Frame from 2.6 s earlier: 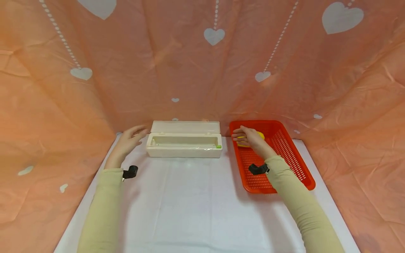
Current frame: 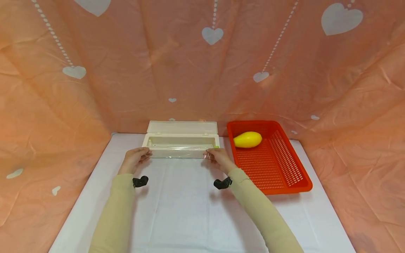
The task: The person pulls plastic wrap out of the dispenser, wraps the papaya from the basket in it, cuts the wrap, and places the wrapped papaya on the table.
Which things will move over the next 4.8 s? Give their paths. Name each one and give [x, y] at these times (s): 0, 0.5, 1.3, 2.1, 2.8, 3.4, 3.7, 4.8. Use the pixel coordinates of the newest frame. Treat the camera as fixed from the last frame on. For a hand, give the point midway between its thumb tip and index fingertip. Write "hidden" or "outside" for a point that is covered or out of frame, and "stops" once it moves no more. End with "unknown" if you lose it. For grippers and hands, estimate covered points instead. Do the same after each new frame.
clear plastic wrap: [179, 150] [180, 147] [180, 142] [182, 136] [182, 134] [183, 132] stops
left hand: [146, 150] [145, 143] [144, 133] [145, 125] [145, 122] [145, 119] [144, 119] [142, 117]
right hand: [204, 151] [207, 144] [209, 133] [212, 129] [213, 126] [214, 124] [214, 123] [215, 117]

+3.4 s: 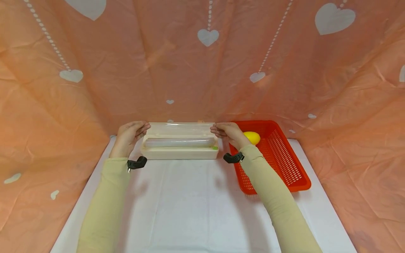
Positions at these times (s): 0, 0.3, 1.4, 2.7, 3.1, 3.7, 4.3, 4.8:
clear plastic wrap: [180, 134] [180, 133] [180, 131] [180, 127] [180, 127] [181, 126] stops
left hand: [142, 121] [141, 121] [139, 119] [138, 112] [139, 112] [138, 111] [139, 108] [137, 107]
right hand: [211, 125] [212, 123] [212, 118] [214, 113] [214, 114] [215, 113] [216, 112] [216, 109]

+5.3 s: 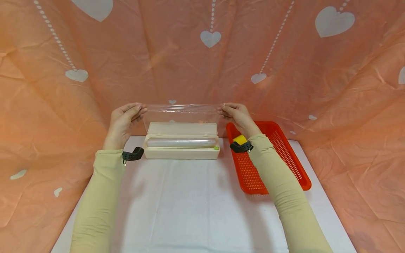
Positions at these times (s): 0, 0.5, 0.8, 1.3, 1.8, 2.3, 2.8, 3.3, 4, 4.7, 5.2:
clear plastic wrap: [182, 122] [182, 120] [183, 119] [182, 118] [181, 117] [182, 115] [181, 113] [182, 112] [182, 112] [184, 114] [181, 117]
left hand: [139, 104] [139, 100] [139, 99] [138, 97] [136, 94] [137, 91] [136, 88] [136, 86] [136, 84] [140, 88] [136, 91]
right hand: [218, 106] [219, 103] [220, 102] [220, 99] [220, 96] [222, 94] [223, 92] [224, 89] [225, 89] [225, 94] [219, 97]

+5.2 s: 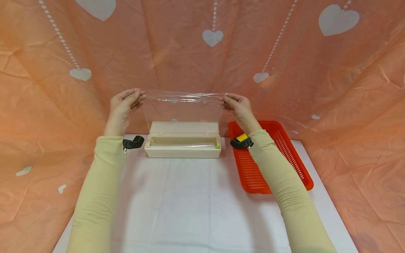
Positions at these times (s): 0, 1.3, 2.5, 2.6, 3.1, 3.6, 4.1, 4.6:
clear plastic wrap: [183, 116] [181, 133] [186, 182] [186, 183] [181, 183] [179, 185] stops
left hand: [138, 90] [130, 118] [148, 196] [146, 198] [138, 207] [136, 215] stops
right hand: [221, 96] [222, 122] [217, 198] [214, 199] [207, 206] [207, 216] [208, 213] [210, 213]

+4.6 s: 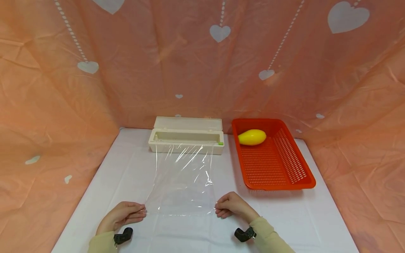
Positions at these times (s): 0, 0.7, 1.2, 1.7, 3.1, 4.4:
right hand: [212, 208] [214, 181] [222, 144] [255, 128] [259, 138] [265, 132]

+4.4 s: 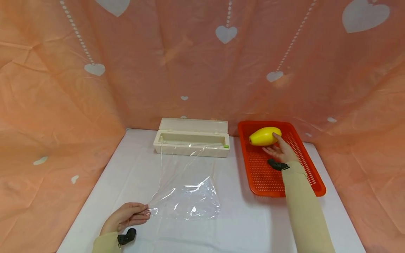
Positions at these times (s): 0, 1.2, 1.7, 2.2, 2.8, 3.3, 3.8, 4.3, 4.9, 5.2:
yellow papaya: [265, 136] [228, 137] [202, 158] [188, 177] [185, 186] [184, 188] [182, 189] [184, 192] [185, 189] [185, 189]
right hand: [272, 135] [231, 128] [203, 150] [184, 169] [180, 179] [178, 181] [186, 185] [192, 186] [207, 176] [219, 184]

